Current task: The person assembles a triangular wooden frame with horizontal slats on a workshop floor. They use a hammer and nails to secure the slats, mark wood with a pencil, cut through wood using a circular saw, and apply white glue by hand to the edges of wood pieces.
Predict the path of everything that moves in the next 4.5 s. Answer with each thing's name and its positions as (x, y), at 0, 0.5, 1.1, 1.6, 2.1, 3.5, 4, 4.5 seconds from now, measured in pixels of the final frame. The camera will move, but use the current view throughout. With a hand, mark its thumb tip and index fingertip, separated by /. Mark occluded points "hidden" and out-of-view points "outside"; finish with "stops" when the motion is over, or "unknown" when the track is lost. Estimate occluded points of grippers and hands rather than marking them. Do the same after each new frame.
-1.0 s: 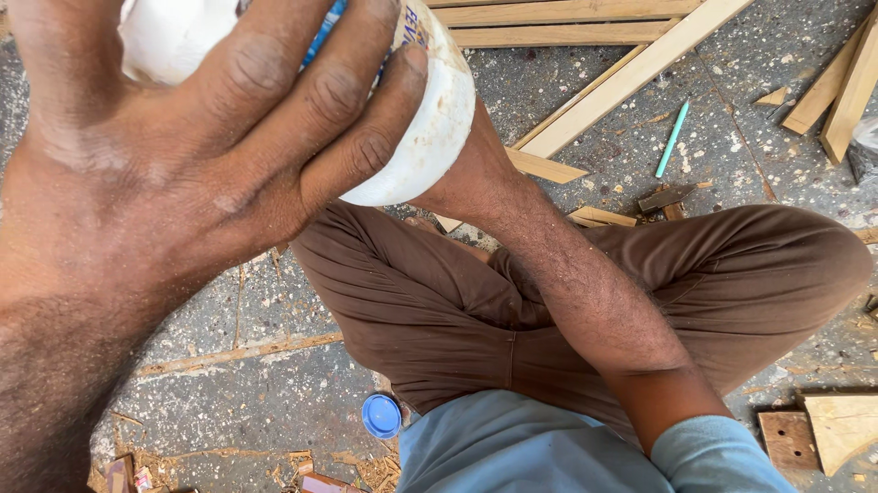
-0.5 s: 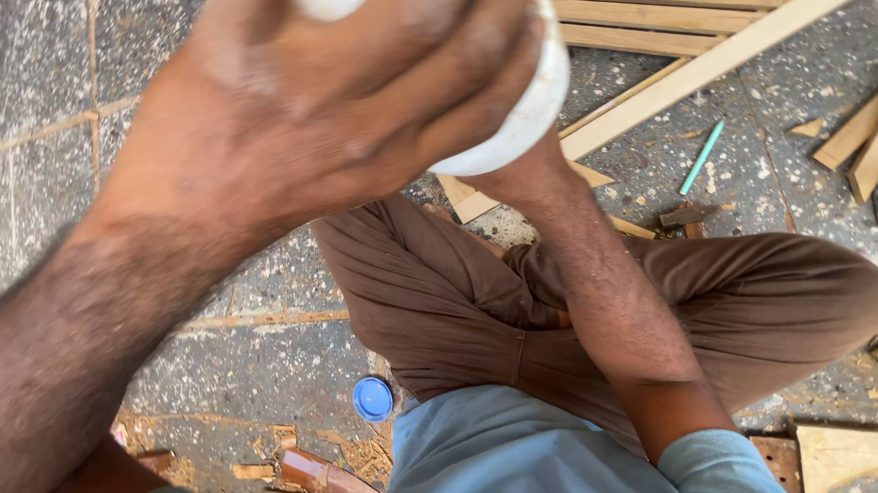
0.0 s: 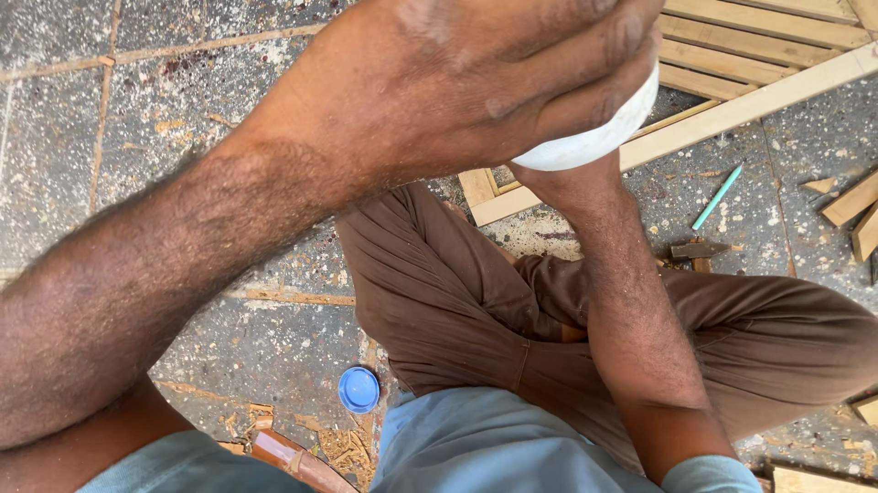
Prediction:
white plastic glue bottle: (576, 96) (557, 91) (518, 86) (462, 53) (302, 182) (285, 206) stops
wooden slat with mitred ends: (639, 186) (639, 186) (639, 186) (639, 186) (495, 128) (416, 143) (420, 162) (437, 149)
left hand: (495, 89)/(585, 49) (499, 91)/(573, 54) (487, 114)/(534, 63) (438, 110)/outside (332, 186)/(279, 176) (406, 144)/(450, 112) (411, 157)/(447, 119) (428, 157)/(441, 126)
right hand: (495, 141)/(507, 98) (493, 137)/(505, 90) (497, 154)/(502, 109) (551, 157)/(528, 126) (597, 215)/(605, 160) (514, 242)/(555, 202) (504, 261)/(523, 217) (606, 203)/(673, 155)

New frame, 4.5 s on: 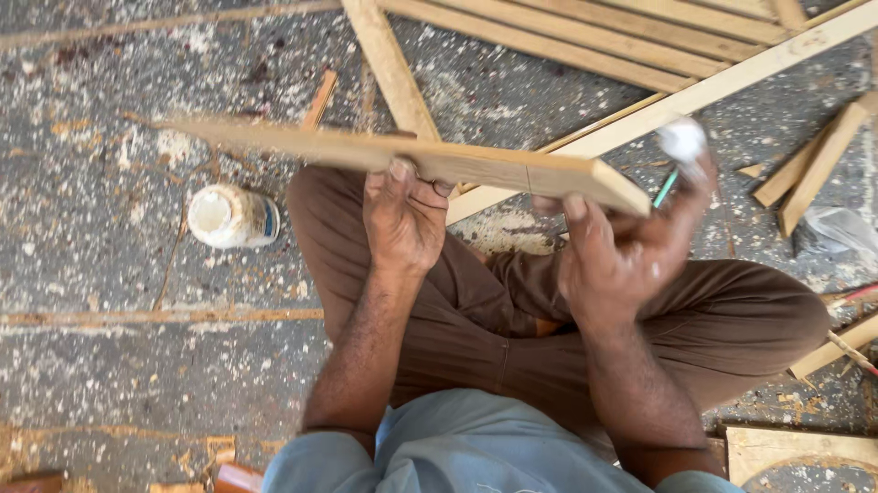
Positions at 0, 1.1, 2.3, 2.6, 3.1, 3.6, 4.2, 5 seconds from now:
wooden slat with mitred ends: (418, 159) (359, 114) (358, 118) (346, 114) (371, 121) (374, 127) (377, 128) (247, 73)
left hand: (395, 161)/(405, 127) (334, 92)/(397, 97) (337, 94)/(399, 104) (322, 97)/(381, 102) (323, 96)/(378, 98) (322, 96)/(372, 99) (326, 94)/(377, 102) (314, 99)/(378, 99)
right hand: (585, 205)/(646, 155) (571, 227)/(532, 231) (574, 227)/(517, 228) (572, 250)/(554, 231) (498, 266)/(515, 206) (548, 242)/(518, 224) (546, 209)/(503, 193) (607, 214)/(568, 189)

